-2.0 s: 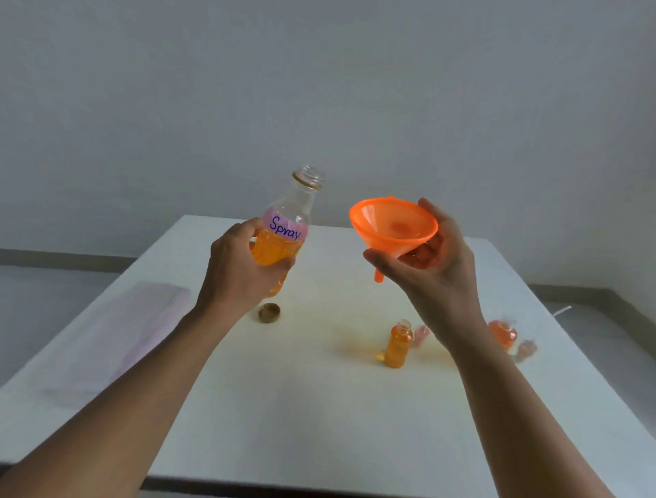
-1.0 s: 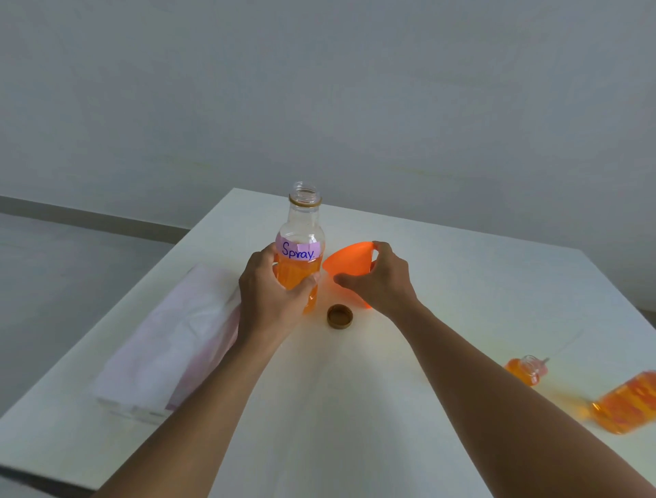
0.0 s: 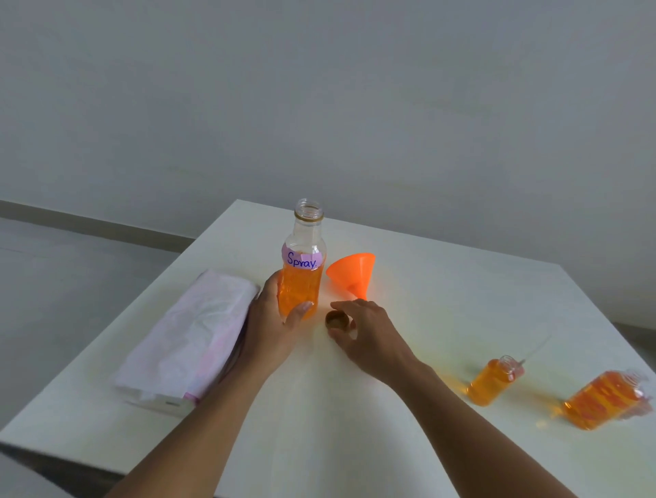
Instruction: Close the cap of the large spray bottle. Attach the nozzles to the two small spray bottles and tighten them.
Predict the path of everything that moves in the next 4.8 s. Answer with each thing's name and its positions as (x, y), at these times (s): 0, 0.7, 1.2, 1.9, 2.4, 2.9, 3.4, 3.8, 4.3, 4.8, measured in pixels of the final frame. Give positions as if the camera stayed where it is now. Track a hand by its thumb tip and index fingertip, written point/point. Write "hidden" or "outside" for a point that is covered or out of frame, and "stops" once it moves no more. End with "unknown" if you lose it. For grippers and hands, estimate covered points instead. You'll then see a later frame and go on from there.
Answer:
gold bottle cap: (337, 321) (312, 203) (310, 205) stops
short small spray bottle: (493, 381) (493, 381) (493, 381) (493, 381) (493, 381) (493, 381) (493, 381) (496, 378) (452, 364) (438, 369)
pink spray nozzle with short tube: (517, 370) (517, 370) (517, 370) (517, 370) (517, 370) (517, 370) (517, 370) (517, 370) (564, 371) (540, 362)
left hand: (313, 299)/(287, 272) (313, 296)/(287, 270) (311, 294)/(286, 269) (311, 295)/(285, 270) (312, 297)/(284, 270) (313, 327)/(290, 295) (430, 382)/(443, 348) (515, 397)/(497, 361) (475, 381)/(453, 348) (459, 385)/(447, 353)
right hand: (332, 323)/(331, 298) (306, 213)/(304, 187) (294, 214)/(318, 205) (311, 210)/(298, 201) (305, 211)/(314, 213) (395, 242)/(377, 220) (542, 430)/(527, 421) (511, 369)/(518, 360) (555, 371)/(551, 368) (545, 374)/(538, 354)

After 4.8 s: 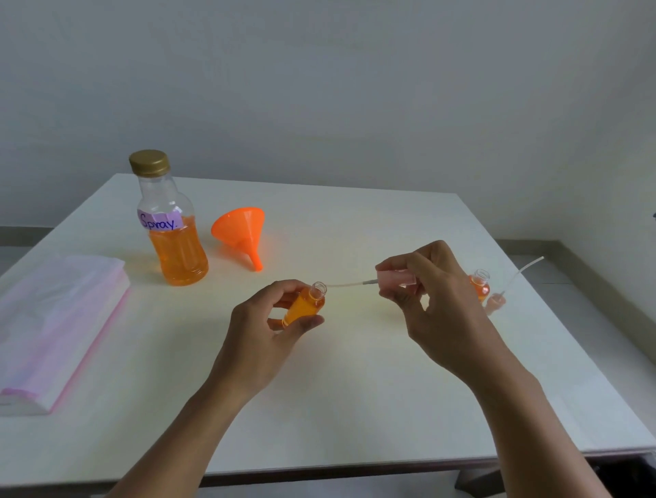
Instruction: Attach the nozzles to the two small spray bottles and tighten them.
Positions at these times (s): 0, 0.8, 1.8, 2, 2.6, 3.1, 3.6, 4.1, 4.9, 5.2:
short small spray bottle: (303, 306) (324, 316) (333, 321) (335, 320) (337, 322) (341, 322) (352, 314) (349, 310) (344, 307) (344, 307)
pink spray nozzle with short tube: (391, 279) (356, 300) (359, 299) (359, 298) (360, 302) (362, 299) (374, 286) (363, 283) (349, 281) (349, 281)
clear nozzle cover: (406, 278) (369, 295) (369, 288) (368, 288) (368, 292) (370, 289) (381, 276) (370, 271) (350, 270) (350, 270)
left hand: (321, 316)/(309, 289) (341, 328)/(332, 298) (349, 329)/(343, 304) (351, 329)/(343, 304) (351, 331)/(343, 305) (357, 331)/(345, 309) (360, 326)/(360, 308) (368, 325)/(359, 305) (352, 343)/(327, 326) (400, 348)/(401, 334)
right hand: (398, 289)/(388, 272) (357, 306)/(345, 294) (353, 307)/(358, 281) (353, 302)/(352, 274) (357, 301)/(360, 257) (355, 309)/(352, 271) (364, 286)/(364, 266) (354, 280)/(369, 242) (431, 337)/(427, 324) (490, 347)/(491, 347)

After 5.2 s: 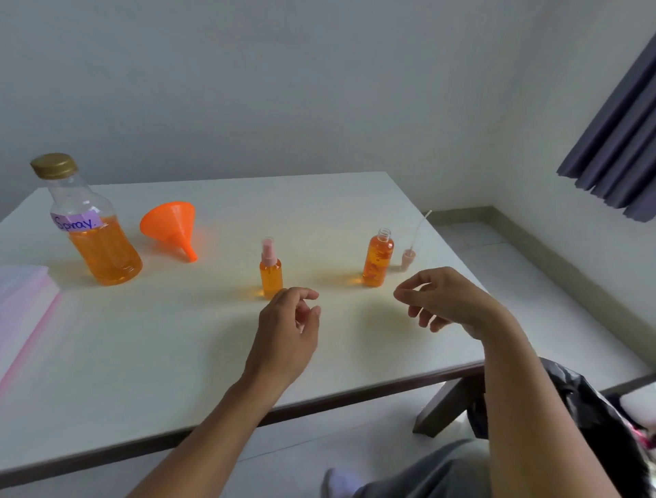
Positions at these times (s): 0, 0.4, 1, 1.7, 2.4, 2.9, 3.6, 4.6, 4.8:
pink spray nozzle with long tube: (408, 257) (408, 257) (455, 227) (457, 222) (410, 245) (404, 238) (405, 239) (401, 232) (398, 229)
clear nozzle cover: (405, 265) (405, 265) (467, 234) (474, 225) (422, 242) (413, 234) (414, 234) (407, 225) (403, 222)
left hand: (322, 306)/(321, 293) (399, 281)/(369, 243) (389, 261)/(374, 240) (381, 258)/(369, 236) (388, 270)/(383, 243) (385, 268)/(379, 241) (389, 267)/(380, 242) (395, 262)/(387, 250) (399, 258)/(388, 253)
right hand: (402, 294)/(404, 294) (402, 260)/(417, 251) (447, 230)/(445, 223) (445, 233)/(450, 217) (406, 252)/(406, 242) (399, 239)/(404, 221) (402, 242)/(409, 214) (395, 236)/(397, 220) (395, 230)/(395, 219)

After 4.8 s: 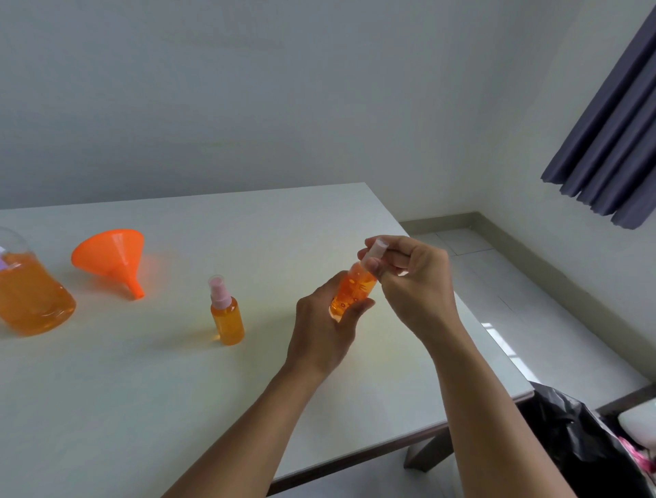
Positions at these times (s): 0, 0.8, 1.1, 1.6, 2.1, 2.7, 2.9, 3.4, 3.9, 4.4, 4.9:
taller small spray bottle: (352, 291) (332, 301) (326, 320) (296, 329) (309, 323) (309, 301) (315, 300) (313, 300) (311, 308) (309, 315) (292, 308)
pink spray nozzle with long tube: (372, 258) (356, 279) (327, 272) (298, 285) (303, 272) (310, 274) (317, 280) (318, 279) (316, 277) (324, 286) (314, 285)
clear nozzle cover: (378, 247) (389, 247) (389, 266) (373, 281) (374, 282) (392, 280) (390, 280) (393, 280) (393, 278) (344, 265) (324, 273)
left hand: (374, 294)/(363, 285) (343, 314)/(337, 277) (338, 324)/(315, 258) (332, 309)/(316, 294) (329, 299)/(298, 250) (327, 290)/(317, 249) (335, 293)/(330, 250) (336, 287)/(324, 251) (318, 277)/(319, 261) (340, 320)/(321, 280) (323, 317)/(301, 283)
right hand: (368, 259)/(368, 247) (385, 242)/(378, 245) (386, 263)/(382, 252) (370, 278)/(367, 270) (369, 280)/(368, 270) (385, 280)/(385, 272) (384, 280)/(384, 272) (386, 280)/(386, 271) (386, 279)/(385, 270) (346, 275)/(343, 250) (331, 281)/(324, 259)

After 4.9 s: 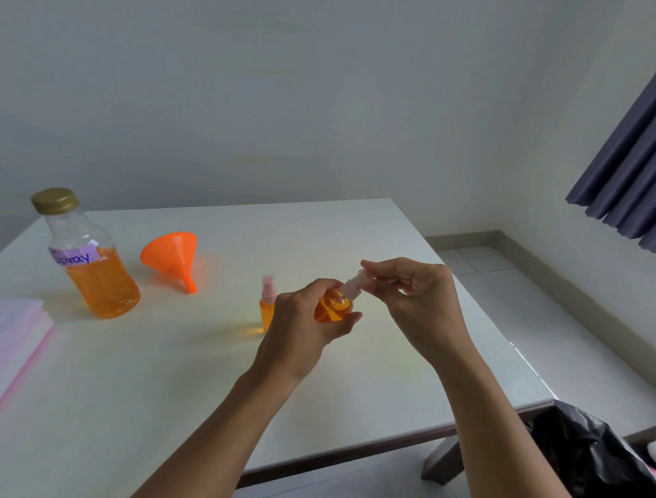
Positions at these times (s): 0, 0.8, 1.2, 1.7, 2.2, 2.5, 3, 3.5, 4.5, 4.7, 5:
short small spray bottle: (268, 314) (268, 314) (268, 314) (265, 317) (255, 327) (252, 332) (271, 337) (260, 336) (286, 307) (288, 302) (274, 315)
taller small spray bottle: (332, 306) (214, 329) (113, 321) (63, 320) stops
pink spray nozzle with short tube: (269, 291) (269, 291) (269, 291) (263, 288) (262, 297) (268, 302) (286, 318) (272, 307) (294, 286) (294, 280) (295, 292)
pink spray nozzle with long tube: (354, 286) (227, 303) (108, 286) (53, 289) stops
clear nozzle cover: (364, 276) (233, 289) (108, 275) (51, 277) (41, 280) stops
clear nozzle cover: (268, 280) (268, 280) (268, 280) (263, 278) (264, 288) (271, 295) (292, 306) (347, 288) (376, 289) (374, 283) (329, 266)
left hand: (361, 314)/(341, 285) (243, 331)/(227, 306) (138, 303)/(119, 294) (95, 301)/(58, 292) (218, 339)/(199, 298) (271, 343)/(265, 298) (283, 345)/(284, 304) (278, 337)/(265, 287) (298, 288)/(300, 281) (305, 287)/(299, 267) (304, 304)/(290, 296)
right hand: (368, 284)/(364, 264) (311, 294)/(304, 279) (261, 286)/(275, 270) (255, 288)/(258, 295) (248, 303)/(258, 298) (254, 305)/(267, 306) (283, 304)/(282, 321) (339, 293)/(338, 293) (366, 291)/(368, 281) (362, 286)/(362, 274) (328, 273)/(329, 253)

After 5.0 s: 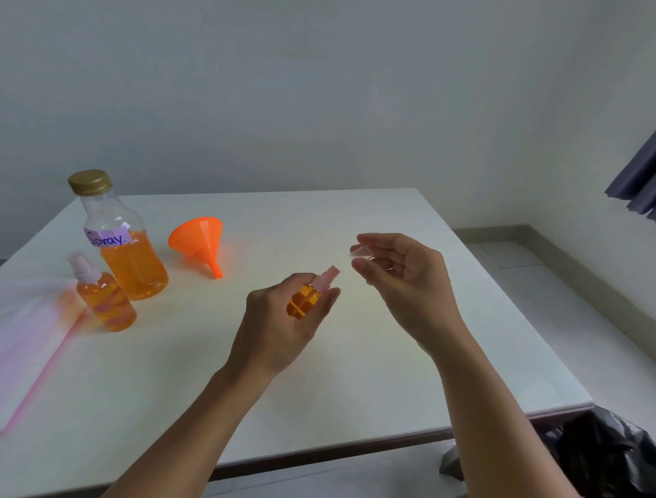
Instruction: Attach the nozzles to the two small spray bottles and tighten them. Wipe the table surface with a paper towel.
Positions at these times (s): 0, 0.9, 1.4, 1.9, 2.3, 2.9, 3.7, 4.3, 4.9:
short small spray bottle: (302, 302) (261, 313) (106, 333) (94, 337) (98, 341) stops
pink spray nozzle with short tube: (325, 279) (274, 287) (93, 301) (81, 311) (76, 315) stops
clear nozzle cover: (361, 254) (278, 276) (89, 290) (76, 298) (69, 304) stops
white paper towel: (29, 329) (29, 329) (29, 329) (29, 329) (29, 329) (39, 321) (82, 389) (301, 355) (294, 382)
left hand: (334, 292)/(319, 283) (275, 301)/(277, 293) (123, 313)/(107, 305) (111, 320)/(88, 308) (37, 345)/(15, 310) outside outside (259, 344)/(259, 319) (221, 423)/(270, 384)
right hand: (359, 261)/(361, 240) (331, 276)/(323, 253) (300, 323)/(289, 317) (258, 357)/(249, 343) (219, 362)/(203, 349) (85, 416)/(71, 408) (89, 390)/(102, 389) (329, 324)/(319, 324) (392, 363)/(343, 367)

